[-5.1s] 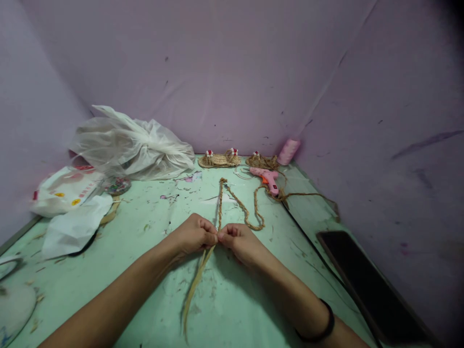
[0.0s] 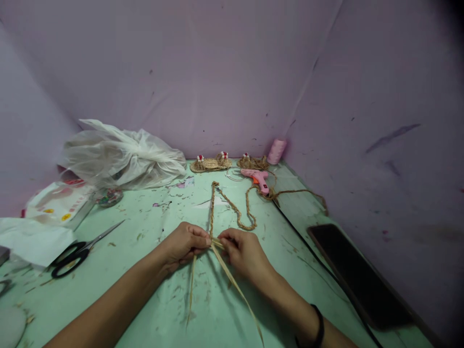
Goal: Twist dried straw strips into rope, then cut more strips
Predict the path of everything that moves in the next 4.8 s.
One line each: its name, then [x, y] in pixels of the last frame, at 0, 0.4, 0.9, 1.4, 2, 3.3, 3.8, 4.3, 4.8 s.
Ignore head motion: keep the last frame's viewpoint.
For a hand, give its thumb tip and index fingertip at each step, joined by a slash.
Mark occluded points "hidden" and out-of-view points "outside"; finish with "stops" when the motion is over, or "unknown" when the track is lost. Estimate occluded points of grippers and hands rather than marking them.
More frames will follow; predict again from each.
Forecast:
dried straw strip: [221, 246] [220, 248] [220, 250] [225, 258] hidden hidden hidden hidden hidden
left hand: [212, 242]/[209, 247] [214, 244]/[210, 248] [214, 244]/[210, 248] [214, 245]/[212, 248] [210, 249]/[210, 253] [213, 251]/[214, 253] [214, 248]/[214, 257] [216, 253]/[213, 263] [211, 242]/[211, 242]
right hand: [224, 241]/[218, 246] [215, 245]/[214, 248] [215, 245]/[216, 248] [216, 242]/[222, 252] [217, 248]/[214, 255] [213, 252]/[213, 252] [215, 244]/[219, 249] [216, 244]/[222, 244] [217, 244]/[221, 242]

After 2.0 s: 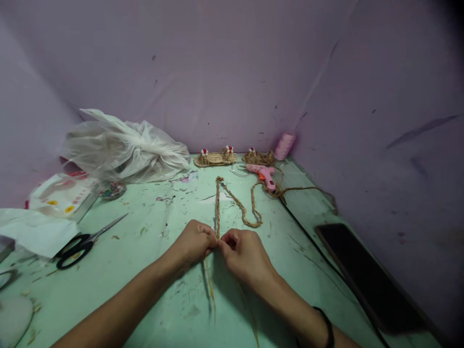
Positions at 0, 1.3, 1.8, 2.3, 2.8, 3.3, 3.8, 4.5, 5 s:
left hand: [215, 245]/[215, 249] [218, 247]/[219, 250] [219, 244]/[219, 254] [222, 250]/[218, 260] [216, 239]/[216, 239] [220, 259]/[217, 271] [220, 275]/[212, 285] [227, 250]/[222, 253] [229, 256]/[224, 254]
right hand: [222, 244]/[219, 251] [218, 249]/[218, 248] [220, 241]/[224, 245] [222, 241]/[228, 241] [223, 241]/[227, 239] [223, 244]/[227, 238] [229, 240]/[232, 237] stops

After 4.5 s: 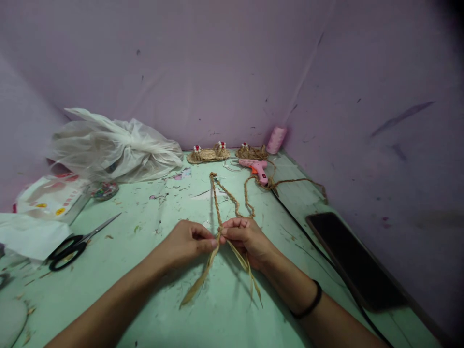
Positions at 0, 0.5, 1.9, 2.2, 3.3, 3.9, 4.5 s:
right hand: [222, 234]/[224, 231] [219, 235]/[223, 230] [224, 257]/[218, 258] [219, 248]/[220, 254] [217, 233]/[224, 239] [216, 239]/[218, 243] [216, 237]/[219, 239]

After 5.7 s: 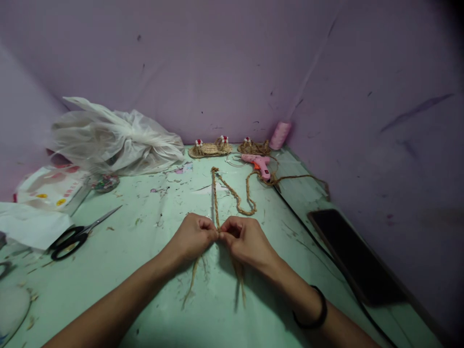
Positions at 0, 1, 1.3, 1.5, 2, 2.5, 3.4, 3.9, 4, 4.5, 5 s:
braided straw rope: [215, 199] [216, 198] [215, 198] [215, 200] [213, 199] [215, 202] [214, 212] [214, 210] stops
left hand: [217, 236]/[216, 241] [220, 238]/[216, 242] [214, 239]/[212, 247] [215, 245]/[211, 257] [214, 254]/[203, 264] [222, 239]/[221, 246] [216, 248]/[211, 246] [216, 248]/[214, 248] [214, 248]/[214, 251] [224, 258]/[220, 268] [217, 250]/[216, 255]
right hand: [223, 235]/[221, 238] [219, 232]/[218, 237] [221, 237]/[222, 239] [221, 237]/[221, 239] [218, 235]/[219, 237] [218, 237]/[221, 239] [214, 262]/[218, 267] [217, 244]/[221, 249] [219, 244]/[222, 248] [219, 248]/[221, 245] [215, 249]/[219, 246]

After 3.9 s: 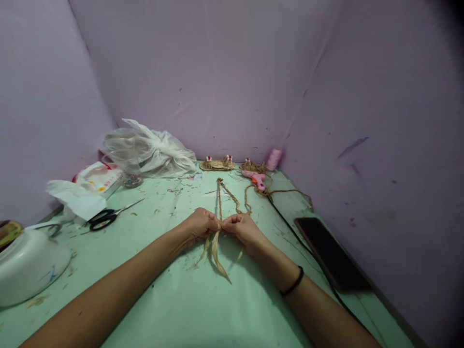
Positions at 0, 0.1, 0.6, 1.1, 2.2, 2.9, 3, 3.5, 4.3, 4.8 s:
left hand: [219, 229]/[217, 230] [217, 230]/[217, 233] [224, 236]/[221, 245] [219, 232]/[219, 235] [220, 231]/[217, 232] [219, 232]/[215, 233] [219, 233]/[216, 234] [215, 235]/[217, 236] [228, 264]/[222, 267] [224, 232]/[220, 238]
right hand: [220, 226]/[222, 231] [221, 228]/[223, 231] [221, 229]/[223, 228] [218, 230]/[221, 229] [222, 223]/[222, 227] [263, 212]/[263, 214] [254, 206]/[252, 205] [219, 233]/[223, 234] [222, 233]/[222, 234] [219, 231]/[222, 234]

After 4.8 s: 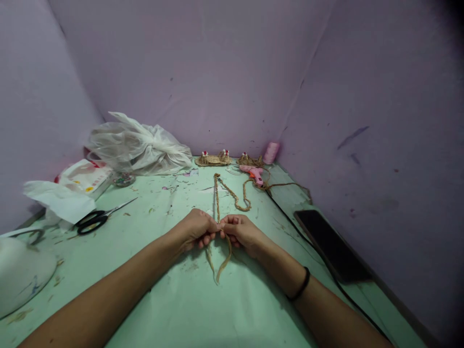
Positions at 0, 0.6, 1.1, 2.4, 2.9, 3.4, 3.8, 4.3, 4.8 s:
right hand: [218, 228]/[221, 231] [220, 240]/[218, 246] [235, 227]/[235, 230] [237, 229]/[234, 230] [223, 237]/[231, 234] [228, 234]/[227, 235] [226, 227]/[225, 232] [238, 215]/[231, 217] [228, 239]/[230, 233]

